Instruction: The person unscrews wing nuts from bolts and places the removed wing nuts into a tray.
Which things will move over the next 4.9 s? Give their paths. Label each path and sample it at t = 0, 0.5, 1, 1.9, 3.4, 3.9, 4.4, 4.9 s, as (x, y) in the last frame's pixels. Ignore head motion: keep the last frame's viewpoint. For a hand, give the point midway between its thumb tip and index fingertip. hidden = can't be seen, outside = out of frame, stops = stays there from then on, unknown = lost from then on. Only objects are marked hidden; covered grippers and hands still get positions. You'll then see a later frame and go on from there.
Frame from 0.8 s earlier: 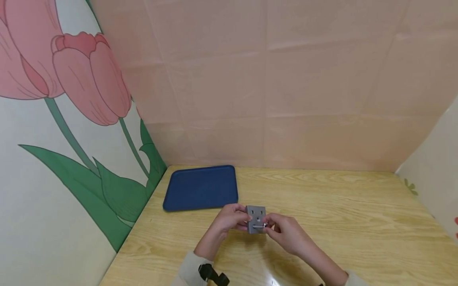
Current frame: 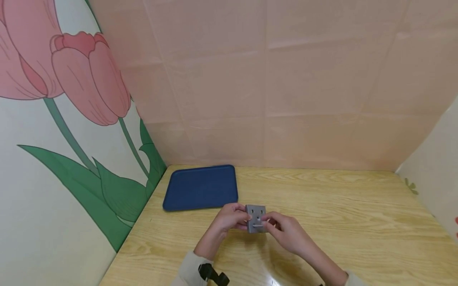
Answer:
gray metal plate with holes and bolt: (256, 218) (257, 219) (256, 219) (258, 220) (258, 233) (256, 242) (257, 245) (259, 245)
small silver wing nut: (266, 225) (265, 226) (267, 226) (267, 225) (266, 223) (260, 217) (248, 199) hidden
left hand: (259, 216) (259, 216) (260, 216) (261, 216) (260, 229) (257, 238) (257, 242) (258, 237)
right hand: (271, 222) (271, 225) (271, 229) (272, 228) (273, 224) (267, 217) (255, 201) (243, 196)

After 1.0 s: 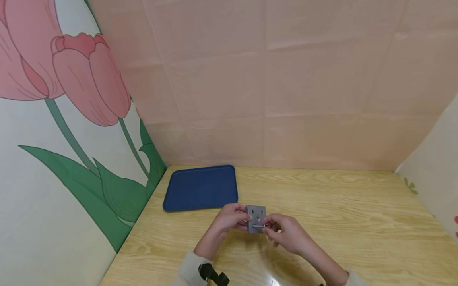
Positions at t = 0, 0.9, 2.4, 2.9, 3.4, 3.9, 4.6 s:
gray metal plate with holes and bolt: (256, 219) (258, 220) (258, 233) (256, 242) (257, 245) stops
small silver wing nut: (266, 226) (267, 225) (266, 223) (260, 216) (248, 199) hidden hidden
left hand: (259, 216) (260, 216) (260, 229) (257, 238) (257, 242) (258, 236) (257, 237)
right hand: (271, 229) (272, 227) (272, 224) (267, 216) (254, 201) (243, 196) (235, 197)

